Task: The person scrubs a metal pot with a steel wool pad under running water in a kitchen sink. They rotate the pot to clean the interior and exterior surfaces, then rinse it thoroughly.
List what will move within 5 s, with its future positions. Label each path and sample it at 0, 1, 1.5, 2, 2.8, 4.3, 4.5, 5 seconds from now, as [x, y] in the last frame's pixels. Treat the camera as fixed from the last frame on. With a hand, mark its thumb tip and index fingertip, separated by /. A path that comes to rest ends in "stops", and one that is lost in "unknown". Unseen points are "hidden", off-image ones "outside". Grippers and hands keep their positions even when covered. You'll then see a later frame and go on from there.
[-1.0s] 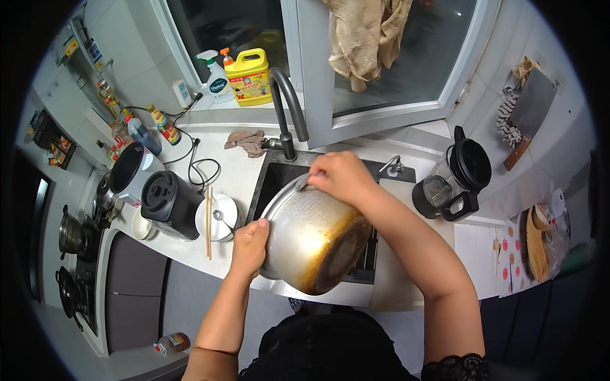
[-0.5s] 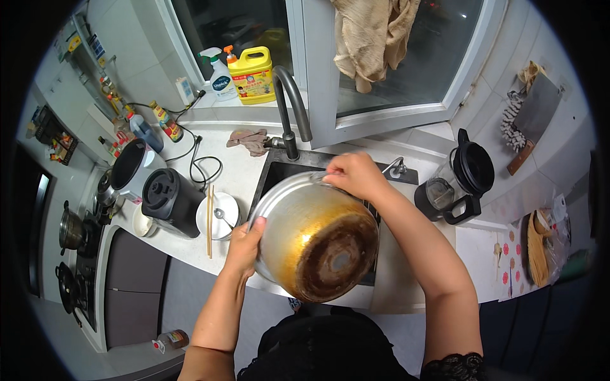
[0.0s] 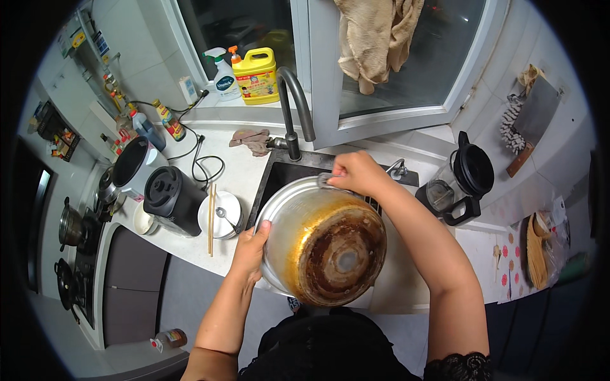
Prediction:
metal pot with scorched bottom: [321, 242] [320, 248] [309, 228] [306, 226] [319, 220] [319, 227] stops
gray steel wool pad: [326, 179] [311, 196] [333, 208] [312, 200] [294, 216] [317, 195] [310, 214] [330, 193]
left hand: [267, 220]/[278, 225] [294, 232]/[291, 235] [293, 235]/[279, 240] [293, 239]/[275, 250] [284, 228]/[278, 246] [289, 233]/[284, 247] stops
right hand: [332, 184]/[340, 176] [314, 195]/[318, 188] [332, 198]/[327, 190] [306, 207]/[311, 190] [298, 217]/[291, 209] [321, 197]/[315, 191] [324, 212]/[312, 206] [341, 194]/[329, 188]

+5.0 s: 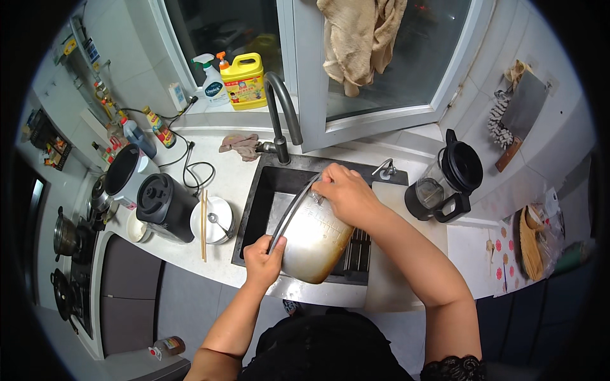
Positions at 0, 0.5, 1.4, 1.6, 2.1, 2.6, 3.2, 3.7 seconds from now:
gray steel wool pad: [318, 194] [303, 208] [316, 190] [335, 187] [288, 230] [306, 198] [339, 171] [290, 196]
left hand: [283, 237]/[278, 247] [281, 235]/[277, 247] [280, 240]/[274, 249] [273, 245]/[264, 258] [278, 237]/[270, 253] [278, 237]/[273, 252] [252, 221]/[263, 223] [262, 218]/[274, 224]
right hand: [330, 195]/[318, 190] [310, 210]/[308, 207] [324, 189]/[315, 185] [336, 183]/[331, 182] [301, 228]/[291, 222] [312, 200]/[307, 197] [341, 161]/[335, 160] [292, 190]/[286, 185]

